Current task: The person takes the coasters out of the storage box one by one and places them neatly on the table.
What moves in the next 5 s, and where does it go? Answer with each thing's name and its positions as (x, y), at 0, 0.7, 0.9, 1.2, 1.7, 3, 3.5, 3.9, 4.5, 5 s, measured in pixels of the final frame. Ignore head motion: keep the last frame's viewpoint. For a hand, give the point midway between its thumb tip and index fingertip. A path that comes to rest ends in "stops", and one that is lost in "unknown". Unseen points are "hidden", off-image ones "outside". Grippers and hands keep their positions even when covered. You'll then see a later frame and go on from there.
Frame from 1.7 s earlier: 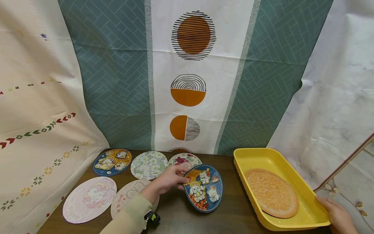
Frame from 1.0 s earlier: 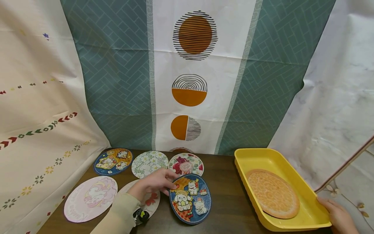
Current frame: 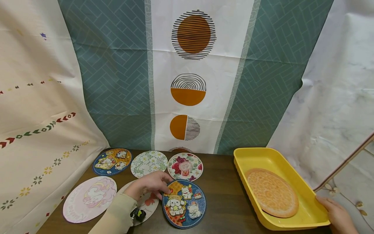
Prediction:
left hand: (171, 190) (172, 189) (172, 190) (171, 191) (169, 191) (166, 193) (166, 193) (165, 193) (164, 190) (169, 181)

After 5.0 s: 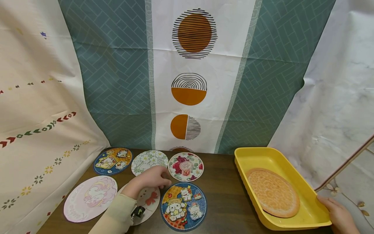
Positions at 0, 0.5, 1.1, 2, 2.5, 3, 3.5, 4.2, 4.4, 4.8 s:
left hand: (169, 181) (177, 174) (194, 168) (220, 164) (233, 165) (247, 167) (257, 175) (266, 182) (267, 184) (263, 193)

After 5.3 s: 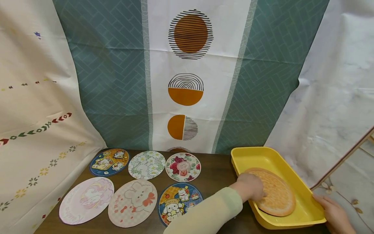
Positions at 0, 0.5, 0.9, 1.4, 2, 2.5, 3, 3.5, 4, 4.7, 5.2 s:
orange slice coaster: (269, 192) (269, 192) (269, 192) (269, 192) (279, 198) (280, 198) (279, 197) (278, 198) (279, 198) (281, 196) (280, 192)
left hand: (261, 195) (258, 195) (259, 192) (259, 195) (258, 193) (257, 186) (256, 174) (260, 182) (266, 181) (267, 176) (261, 173)

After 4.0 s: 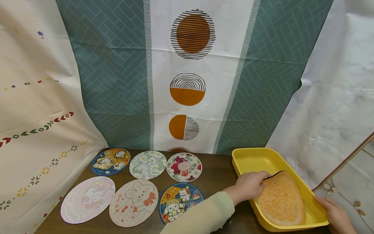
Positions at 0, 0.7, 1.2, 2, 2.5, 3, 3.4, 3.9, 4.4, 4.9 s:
orange slice coaster: (280, 199) (283, 197) (282, 193) (271, 179) (260, 174) (250, 170) (239, 168) (232, 168) (224, 169) (219, 172)
left hand: (268, 182) (268, 177) (263, 174) (249, 165) (238, 161) (228, 158) (217, 156) (210, 157) (203, 157) (198, 159)

